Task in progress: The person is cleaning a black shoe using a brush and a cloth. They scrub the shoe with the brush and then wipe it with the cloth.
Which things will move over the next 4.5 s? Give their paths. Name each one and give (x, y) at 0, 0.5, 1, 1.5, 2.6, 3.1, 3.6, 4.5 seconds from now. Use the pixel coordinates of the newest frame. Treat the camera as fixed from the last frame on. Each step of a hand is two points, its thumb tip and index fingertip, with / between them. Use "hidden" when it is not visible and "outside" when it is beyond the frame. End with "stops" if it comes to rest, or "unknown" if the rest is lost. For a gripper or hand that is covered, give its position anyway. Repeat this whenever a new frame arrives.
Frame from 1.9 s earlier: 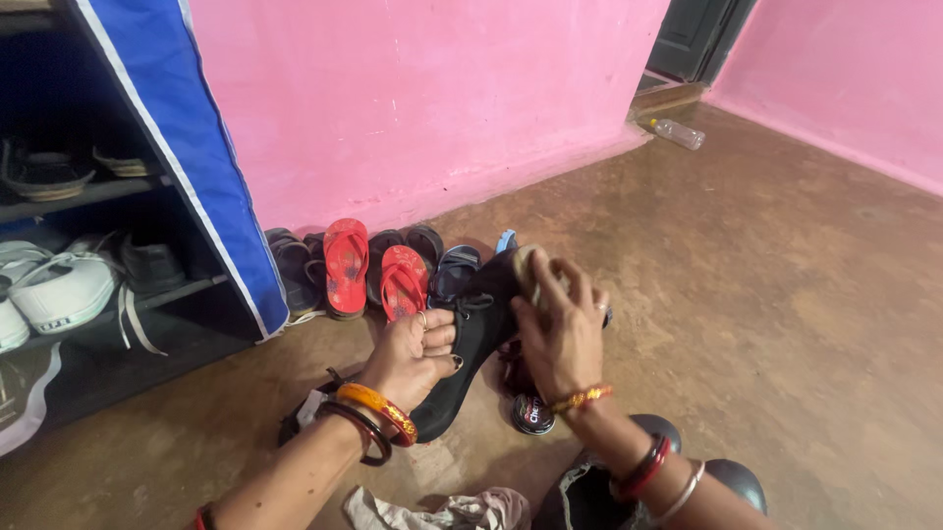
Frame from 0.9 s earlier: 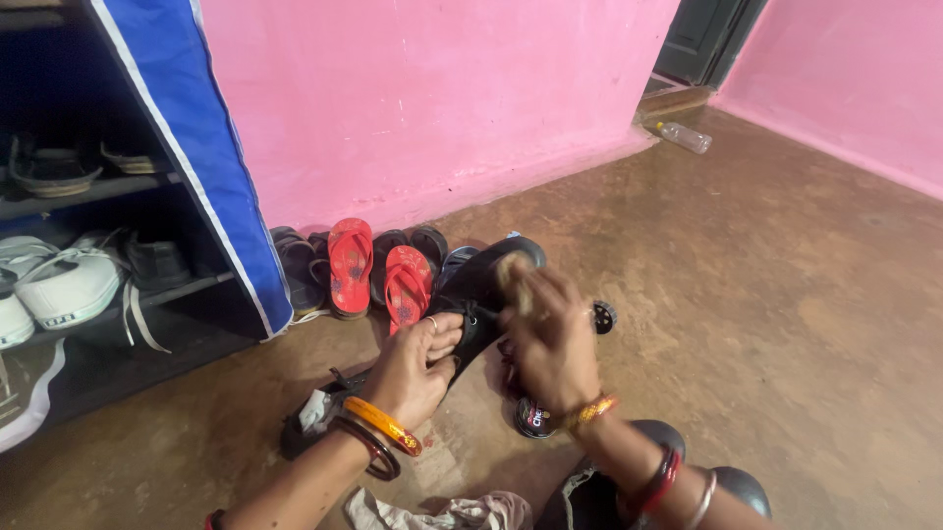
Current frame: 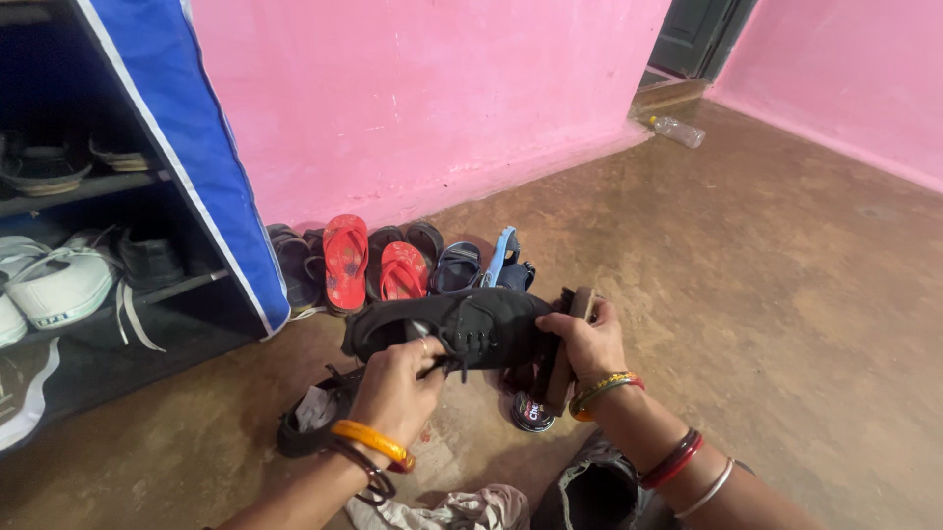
black lace-up shoe: (457, 328) (455, 335) (447, 326) (435, 322) (424, 326) (421, 326) (417, 328) (423, 339)
wooden shoe brush: (564, 350) (568, 340) (469, 329) (464, 328) (512, 286) (512, 297) (471, 316) (517, 314)
left hand: (435, 372)/(444, 350) (443, 332)/(442, 338) (430, 326)/(442, 325) (420, 320)/(438, 323) (388, 317)/(442, 331) (415, 337)/(438, 346) (423, 345)/(433, 377) (427, 382)/(441, 374)
right hand: (546, 317)/(573, 297) (543, 301)/(571, 291) (468, 367)/(467, 304) (466, 367)/(463, 311) (503, 310)/(498, 260) (506, 319)/(507, 262) (479, 354)/(461, 292) (505, 337)/(503, 276)

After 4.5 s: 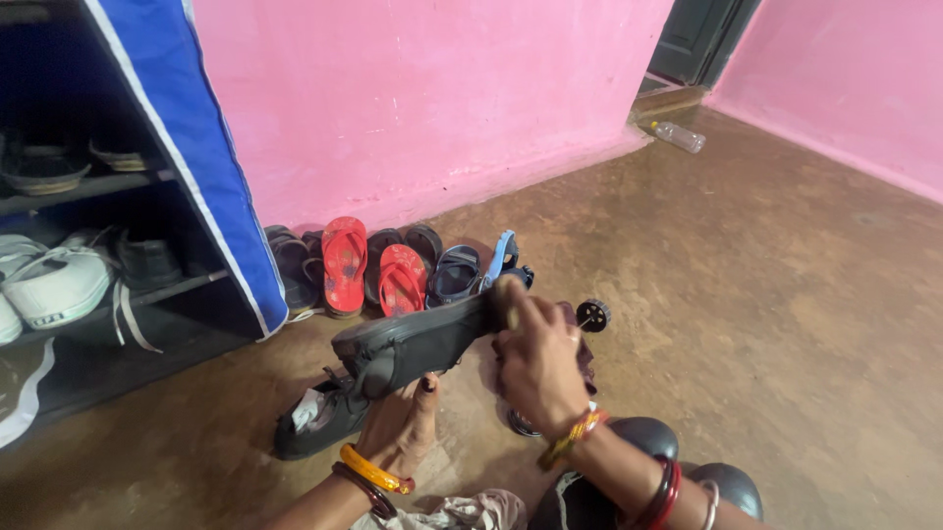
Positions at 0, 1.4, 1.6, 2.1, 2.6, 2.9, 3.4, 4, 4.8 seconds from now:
black lace-up shoe: (421, 339) (430, 331) (425, 329) (438, 313) (459, 341) (453, 321) (450, 337) (456, 366) (454, 371)
wooden shoe brush: (516, 315) (521, 313) (498, 324) (489, 334) (497, 329) (492, 346) (488, 340) (463, 334) (501, 345)
left hand: (425, 382)/(439, 374) (432, 365)/(450, 374) (435, 355)/(432, 394) (452, 357)/(437, 334) (465, 375)/(462, 345) (463, 349)/(463, 302) (457, 364)/(457, 308) (468, 378)/(470, 331) (447, 379)/(464, 332)
right hand: (504, 338)/(503, 276) (522, 337)/(519, 277) (507, 375)/(493, 300) (487, 375)/(475, 313) (492, 375)/(478, 317) (483, 385)/(467, 328) (479, 381)/(470, 325) (467, 382)/(452, 329) (498, 387)/(485, 330)

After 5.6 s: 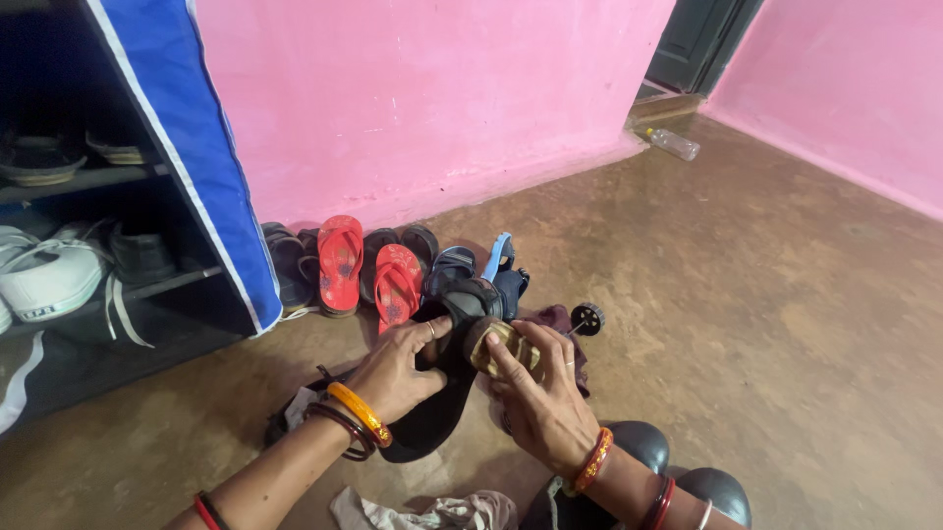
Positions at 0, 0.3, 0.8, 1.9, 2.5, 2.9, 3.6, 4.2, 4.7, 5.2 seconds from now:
wooden shoe brush: (504, 350) (493, 345) (508, 353) (492, 346) (472, 398) (490, 344) (513, 320) (450, 391) (518, 348) (494, 356)
left hand: (437, 377)/(445, 329) (446, 380)/(456, 339) (443, 377)/(451, 327) (442, 320)/(454, 312) (438, 304)/(449, 304) (441, 309)/(450, 314) (449, 358)/(464, 348) (422, 314)/(458, 349) (464, 368)/(466, 341) (465, 388)/(477, 349)
right hand: (497, 385)/(485, 331) (492, 386)/(479, 332) (500, 385)/(492, 333) (497, 386)/(480, 333) (485, 424)/(449, 374) (491, 374)/(477, 329) (513, 323)/(516, 286) (471, 432)/(433, 378) (516, 388)/(510, 331) (515, 392)/(480, 341)

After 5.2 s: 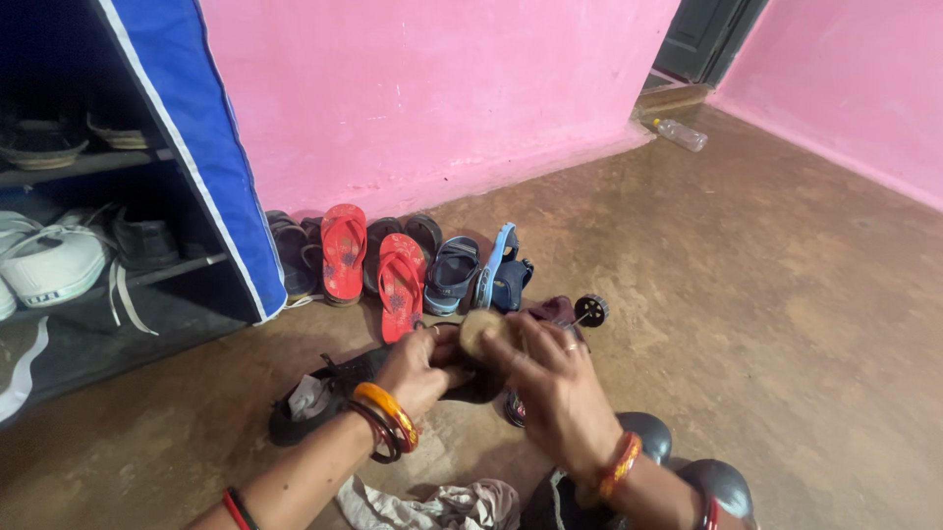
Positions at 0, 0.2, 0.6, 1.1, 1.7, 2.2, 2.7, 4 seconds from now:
black lace-up shoe: (466, 367) (458, 366) (448, 363) (451, 363) (455, 365) (429, 368) stops
wooden shoe brush: (498, 344) (485, 360) (474, 362) (482, 345) (502, 358) (452, 345) (462, 350) (464, 370)
left hand: (468, 376)/(481, 338) (457, 368)/(472, 336) (441, 366)/(464, 331) (447, 377)/(463, 342) (441, 382)/(460, 346) (419, 301)/(437, 326) (398, 297)/(424, 328) (410, 300)/(419, 346)
right hand: (519, 381)/(484, 329) (520, 400)/(479, 349) (506, 404)/(465, 349) (507, 388)/(472, 331) (505, 354)/(490, 313) (475, 392)/(464, 329) (468, 394)/(458, 329) (474, 398)/(468, 327)

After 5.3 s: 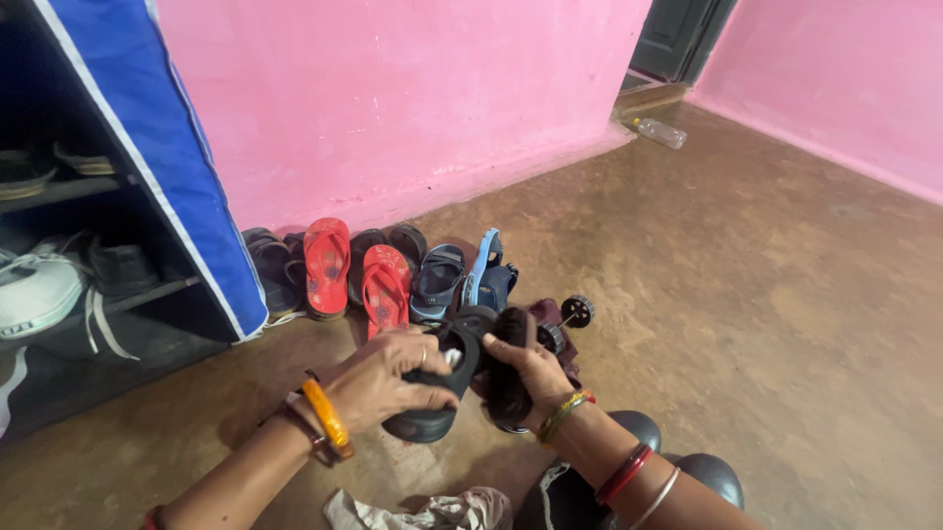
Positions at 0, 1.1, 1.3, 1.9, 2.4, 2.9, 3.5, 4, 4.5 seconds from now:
black lace-up shoe: (446, 371) (461, 363) (461, 372) (454, 343) (444, 347) (448, 348) (458, 344) (451, 337) (459, 353)
wooden shoe brush: (510, 365) (482, 367) (513, 312) (512, 309) (490, 334) (480, 339) (561, 349) (567, 355) (561, 328)
left hand: (454, 406)/(445, 380) (453, 365)/(450, 328) (453, 382)/(449, 344) (441, 376)/(450, 343) (436, 385)/(447, 352) (438, 389)/(448, 361) (430, 367)/(433, 381) (434, 344)/(437, 342) (435, 335)/(459, 337)
right hand: (491, 338)/(487, 340) (470, 390)/(495, 326) (501, 329)/(518, 271) (495, 325)/(504, 278) (477, 348)/(477, 301) (479, 356)/(471, 307) (532, 321)/(561, 292) (542, 325)/(566, 299) (515, 318)/(575, 272)

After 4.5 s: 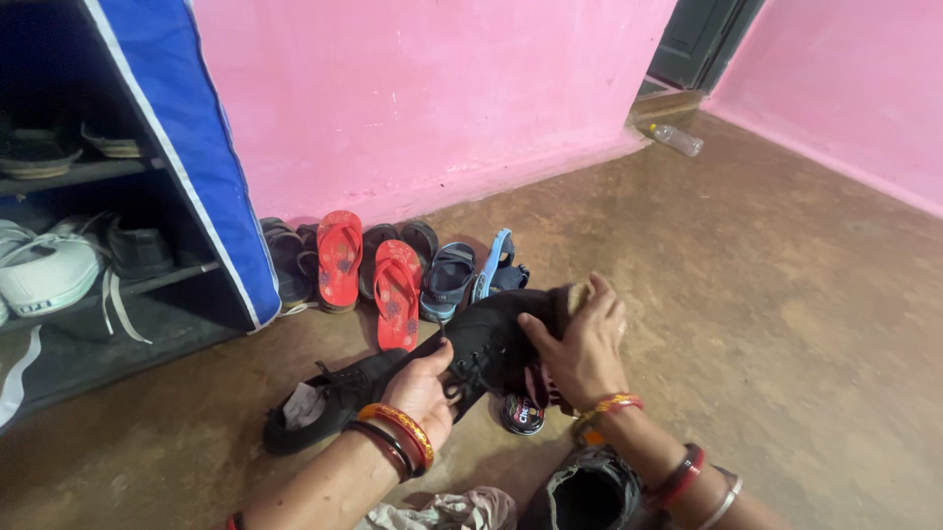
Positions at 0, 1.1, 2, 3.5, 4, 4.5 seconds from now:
black lace-up shoe: (471, 353) (454, 359) (435, 353) (429, 361) stops
wooden shoe brush: (575, 333) (533, 309) (528, 310) (523, 325) (518, 323) (530, 326)
left hand: (448, 335)/(471, 337) (428, 338)/(462, 348) (409, 338)/(449, 357) (429, 372)/(436, 396) (449, 407)/(449, 376) (440, 386)/(442, 416)
right hand: (529, 321)/(591, 278) (519, 331)/(509, 291) (512, 333)/(512, 287) (516, 338)/(518, 286) (518, 332)/(509, 285) (531, 320)/(527, 282)

